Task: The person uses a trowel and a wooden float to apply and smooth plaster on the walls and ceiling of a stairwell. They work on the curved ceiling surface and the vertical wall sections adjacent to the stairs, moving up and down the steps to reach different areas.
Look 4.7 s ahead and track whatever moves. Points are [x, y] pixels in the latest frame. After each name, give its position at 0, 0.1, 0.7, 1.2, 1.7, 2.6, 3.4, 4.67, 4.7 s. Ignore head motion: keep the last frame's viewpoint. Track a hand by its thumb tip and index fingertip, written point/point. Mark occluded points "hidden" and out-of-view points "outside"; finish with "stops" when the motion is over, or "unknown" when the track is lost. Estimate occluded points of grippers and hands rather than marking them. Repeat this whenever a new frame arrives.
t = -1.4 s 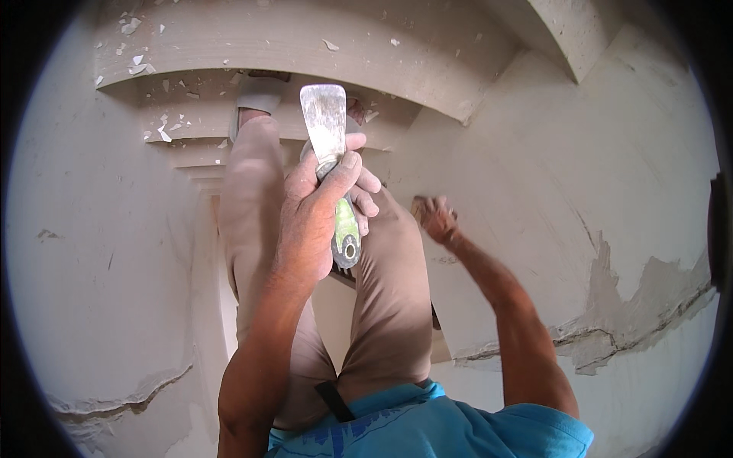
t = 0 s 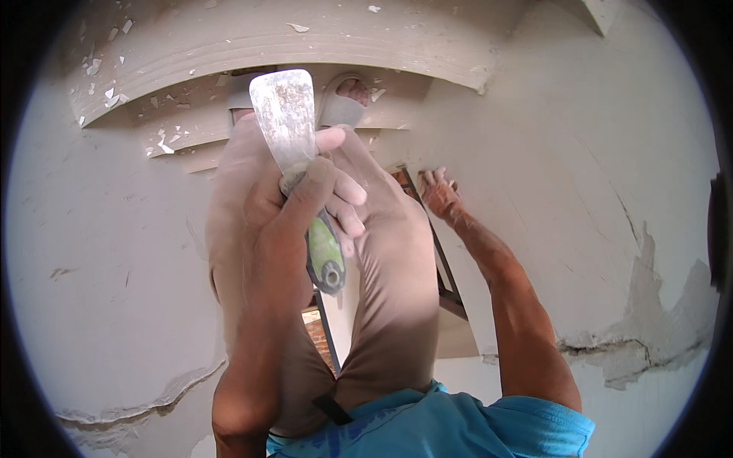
metal putty knife with green and gray handle: [300, 181] [305, 184] [285, 177] [185, 210] [110, 267] [126, 257] [125, 252] [220, 298] [220, 298]
small brown wooden float block: [436, 183] [442, 190] [504, 216] [514, 236] [485, 261] [531, 217] [647, 115] hidden hidden
left hand: [323, 163]/[337, 141] [328, 161]/[338, 139] [295, 154]/[306, 135] [178, 192]/[204, 148] [102, 253]/[111, 217] [124, 245]/[127, 220] [125, 240]/[129, 220] [220, 286]/[223, 279] [219, 286]/[221, 278]
right hand: [445, 191]/[435, 184] [450, 199]/[441, 193] [504, 236]/[502, 227] [506, 250]/[506, 235] [483, 275]/[478, 261] [523, 232]/[524, 215] [640, 126]/[645, 102] unknown

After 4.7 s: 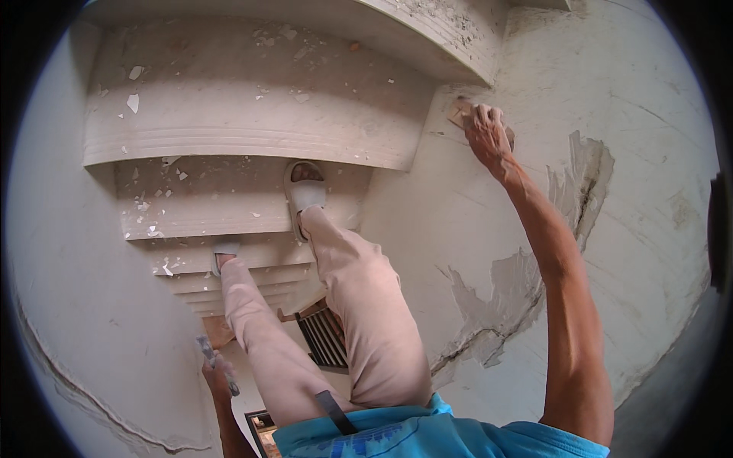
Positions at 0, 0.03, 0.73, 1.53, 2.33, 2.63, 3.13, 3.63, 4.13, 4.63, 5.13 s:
small brown wooden float block: [479, 121] [480, 120] [484, 107] [474, 108] [471, 106] [471, 105] [476, 106] [475, 108] [477, 106] [469, 102] [462, 113]
right hand: [475, 128]/[476, 116] [475, 124]/[476, 113] [475, 113]/[475, 101] [468, 115]/[464, 105] [462, 110]/[464, 103] [460, 110]/[462, 101] [471, 116]/[469, 106] [469, 116]/[465, 105] [471, 111]/[468, 99] [465, 113]/[459, 104] [459, 114]/[456, 107]

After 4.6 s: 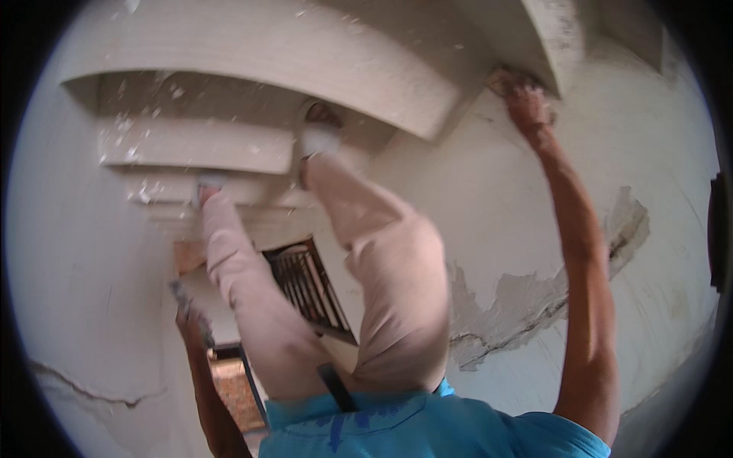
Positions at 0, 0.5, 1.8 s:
small brown wooden float block: [520, 94] [512, 103] [502, 145]
right hand: [513, 104]/[508, 92] [509, 103]/[508, 94] [500, 152]/[496, 136]

